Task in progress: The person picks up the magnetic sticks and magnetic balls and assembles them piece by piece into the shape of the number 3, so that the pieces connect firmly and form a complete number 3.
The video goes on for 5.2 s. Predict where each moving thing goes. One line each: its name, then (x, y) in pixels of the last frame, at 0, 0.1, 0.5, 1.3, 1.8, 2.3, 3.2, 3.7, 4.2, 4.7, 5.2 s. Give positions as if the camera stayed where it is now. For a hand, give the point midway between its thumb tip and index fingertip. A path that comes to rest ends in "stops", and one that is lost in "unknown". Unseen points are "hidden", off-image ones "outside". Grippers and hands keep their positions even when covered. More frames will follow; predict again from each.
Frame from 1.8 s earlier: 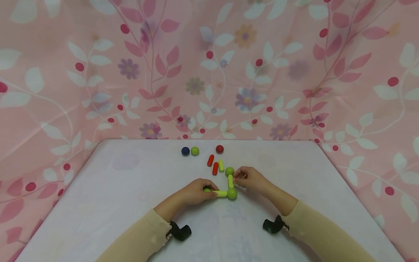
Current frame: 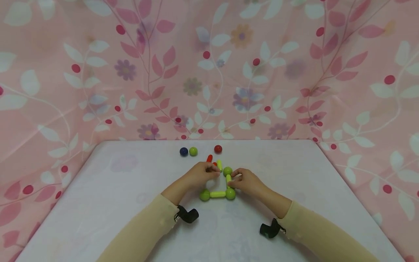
yellow-green magnetic stick: (219, 165) (219, 165) (220, 166) (220, 165) (220, 165) (218, 165) (221, 156) (221, 155) (223, 153) (224, 157) (224, 160)
left hand: (218, 175) (218, 172) (219, 161) (222, 163) (221, 166) (219, 165) (222, 156) (222, 154) (223, 153) (225, 157) (225, 161)

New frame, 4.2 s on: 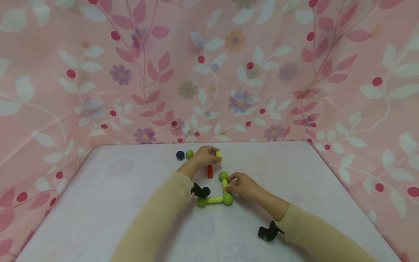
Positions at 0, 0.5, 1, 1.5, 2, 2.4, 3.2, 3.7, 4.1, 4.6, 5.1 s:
yellow-green magnetic stick: (219, 155) (221, 159) (220, 162) (221, 163) (221, 163) (221, 163) (221, 163) (222, 165) stops
left hand: (219, 156) (221, 159) (221, 163) (221, 164) (221, 165) (221, 164) (221, 164) (219, 162) (217, 157) (214, 152) (213, 149)
right hand: (225, 187) (225, 187) (225, 187) (224, 187) (224, 187) (224, 187) (225, 186) (226, 184) (225, 178) (222, 177) (222, 180)

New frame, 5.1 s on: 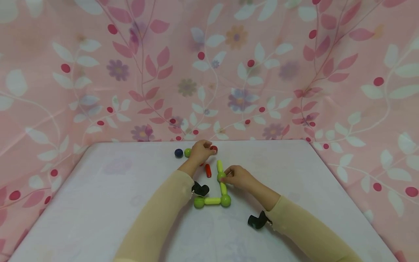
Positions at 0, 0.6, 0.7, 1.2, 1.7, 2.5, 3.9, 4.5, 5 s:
red magnetic ball: (213, 150) (213, 150) (214, 150) (214, 150) (217, 151) (216, 155) (218, 158) stops
left hand: (212, 148) (214, 149) (213, 149) (214, 149) (216, 149) (216, 154) (216, 157) (215, 157) (210, 159)

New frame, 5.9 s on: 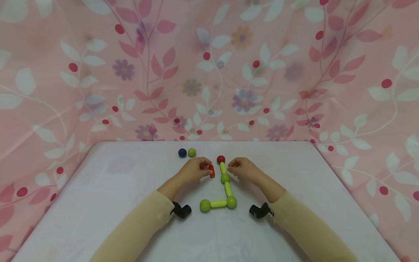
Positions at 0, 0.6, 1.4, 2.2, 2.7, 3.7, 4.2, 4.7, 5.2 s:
red magnetic stick: (212, 171) (212, 170) (210, 169) (211, 169) (211, 166) stops
left hand: (211, 169) (213, 170) (211, 171) (208, 171) (209, 167) (210, 165) (209, 163) (207, 163) (197, 157)
right hand: (226, 169) (223, 158) (219, 159) stops

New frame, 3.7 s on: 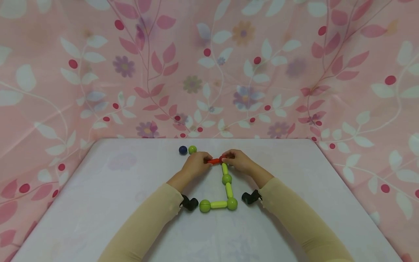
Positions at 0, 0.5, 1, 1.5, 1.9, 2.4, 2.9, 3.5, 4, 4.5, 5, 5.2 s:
green magnetic ball: (192, 149) (192, 149) (192, 149) (193, 149) (194, 150) (193, 150) (194, 150) (194, 151) (194, 151) (195, 151) (200, 161) (200, 163)
left hand: (210, 162) (209, 160) (207, 160) (197, 154) (193, 149) (192, 148) (194, 150) (194, 151) (194, 151) (195, 152) (199, 161) (200, 162)

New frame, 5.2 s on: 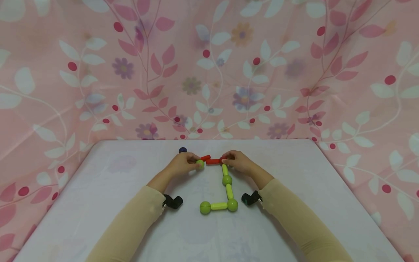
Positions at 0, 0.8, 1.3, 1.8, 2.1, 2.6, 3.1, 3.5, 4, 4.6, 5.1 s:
red magnetic stick: (206, 158) (206, 158) (206, 158) (206, 158) (206, 158) (206, 158) (206, 158) (206, 156) (205, 157) (202, 157) (196, 158)
left hand: (199, 164) (200, 161) (201, 161) (202, 161) (201, 161) (199, 160) (196, 152) (199, 154) (200, 156) (197, 157) (191, 158)

